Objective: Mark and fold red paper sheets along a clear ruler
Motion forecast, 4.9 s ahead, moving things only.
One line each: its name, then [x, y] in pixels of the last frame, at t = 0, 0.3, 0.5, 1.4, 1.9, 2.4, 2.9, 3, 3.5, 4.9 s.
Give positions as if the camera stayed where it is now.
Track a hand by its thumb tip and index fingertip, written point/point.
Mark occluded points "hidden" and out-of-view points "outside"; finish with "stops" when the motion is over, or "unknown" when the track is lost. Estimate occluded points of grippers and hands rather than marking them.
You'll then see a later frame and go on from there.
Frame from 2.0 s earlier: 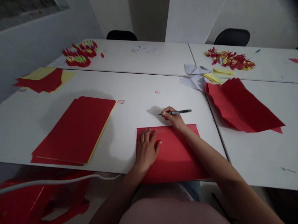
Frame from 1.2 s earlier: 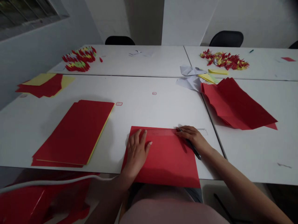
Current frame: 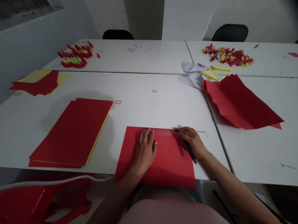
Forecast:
black pen: [187, 146] [187, 146] [187, 146] [188, 146] [188, 146] [188, 146] [188, 145] [188, 145] [188, 145] [173, 118]
right hand: [180, 138]/[172, 133] [179, 138]/[173, 133] [179, 137]/[174, 132] [180, 137]/[174, 132] [180, 137]/[174, 133] [180, 137]/[175, 133] [179, 137]/[174, 133] [179, 137]/[174, 133] [179, 137]/[174, 133] [159, 122]/[165, 124]

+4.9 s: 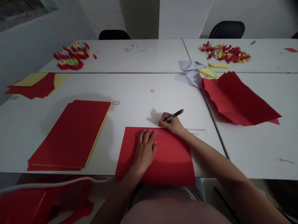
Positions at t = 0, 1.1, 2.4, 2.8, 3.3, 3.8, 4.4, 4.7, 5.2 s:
red paper sheet: [157, 156] [157, 156] [149, 157] stops
black pen: [171, 117] [168, 117] [192, 146] [197, 145] [195, 143] stops
clear plastic ruler: [177, 133] [177, 132] [182, 134] [184, 132] stops
left hand: [154, 141]/[156, 132] [154, 141]/[156, 132] [145, 144]/[152, 134] [153, 142]/[160, 133] [157, 142]/[160, 134] stops
right hand: [158, 121]/[163, 124] [158, 122]/[164, 125] [184, 138]/[177, 135] [190, 136]/[182, 134] [186, 135]/[180, 133] stops

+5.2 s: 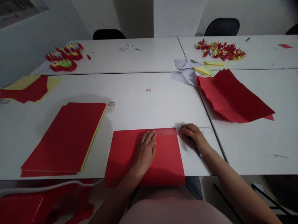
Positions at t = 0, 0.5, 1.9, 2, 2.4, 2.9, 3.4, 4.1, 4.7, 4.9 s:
black pen: [192, 141] [193, 141] [192, 141] [192, 141] [192, 141] [197, 138] [176, 116] [175, 118] [181, 113] [187, 115]
right hand: [182, 135]/[178, 132] [182, 135]/[177, 132] [182, 135]/[178, 132] [182, 135]/[178, 132] [182, 135]/[178, 132] [184, 130]/[179, 127] [163, 120]/[170, 123] [164, 122]/[171, 124] [168, 114]/[173, 119] [172, 115]/[172, 117]

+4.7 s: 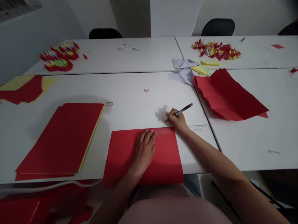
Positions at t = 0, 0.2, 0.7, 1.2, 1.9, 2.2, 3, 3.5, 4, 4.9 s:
red paper sheet: [143, 157] [144, 156] [146, 159] [146, 159] [142, 137] [140, 140] [133, 147] [132, 146] [129, 146] [129, 146]
black pen: [179, 113] [184, 114] [184, 147] [186, 152] [197, 152] [198, 145] [179, 150] [177, 151] [176, 148] [181, 149]
clear plastic ruler: [179, 130] [179, 130] [181, 133] [181, 135] [187, 133] [187, 126] [181, 135] [183, 137] [184, 138] [185, 140]
left hand: [152, 142]/[157, 134] [151, 142]/[157, 134] [153, 144]/[157, 135] [141, 161]/[143, 152] [138, 139]/[145, 133] [147, 137]/[147, 132] [138, 145]/[142, 147] [158, 141]/[160, 133] [156, 142]/[158, 132] [155, 141]/[158, 134]
right hand: [166, 113]/[171, 118] [170, 114]/[170, 116] [177, 140]/[170, 136] [178, 142]/[172, 141] [187, 139]/[181, 138] [189, 132]/[182, 131] [176, 138]/[170, 137] [177, 140]/[171, 138] [175, 139]/[169, 137] [174, 140]/[171, 137]

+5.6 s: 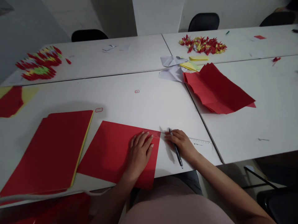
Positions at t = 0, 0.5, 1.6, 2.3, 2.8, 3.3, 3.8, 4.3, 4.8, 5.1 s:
black pen: [176, 148] [176, 148] [176, 148] [176, 148] [176, 148] [176, 148] [176, 148] [182, 141] [153, 117] [153, 118]
right hand: [168, 141]/[164, 138] [169, 141]/[164, 138] [169, 141]/[165, 139] [169, 141]/[165, 138] [169, 141]/[165, 139] [169, 141]/[165, 138] [169, 141]/[165, 139] [168, 135]/[163, 133] [141, 123]/[149, 124] [143, 123]/[150, 125]

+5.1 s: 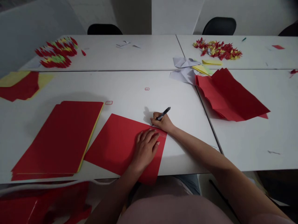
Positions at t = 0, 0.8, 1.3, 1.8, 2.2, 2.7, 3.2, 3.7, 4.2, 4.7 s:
red paper sheet: [129, 146] [129, 146] [130, 146] [131, 148] [143, 152] stops
black pen: [161, 116] [161, 116] [184, 134] [187, 153] [175, 144] [175, 143] [176, 141] stops
clear plastic ruler: [183, 141] [183, 141] [184, 140] [183, 139] [174, 131] [173, 130] [175, 130] stops
left hand: [157, 142]/[161, 135] [157, 141]/[160, 134] [156, 142]/[160, 135] [147, 143]/[149, 137] [159, 151]/[155, 140] [158, 141]/[155, 130] stops
right hand: [151, 120]/[158, 122] [150, 120]/[157, 122] [168, 132]/[167, 129] [178, 143]/[169, 140] [167, 136]/[159, 135] [166, 136]/[160, 134] [167, 133]/[162, 132] stops

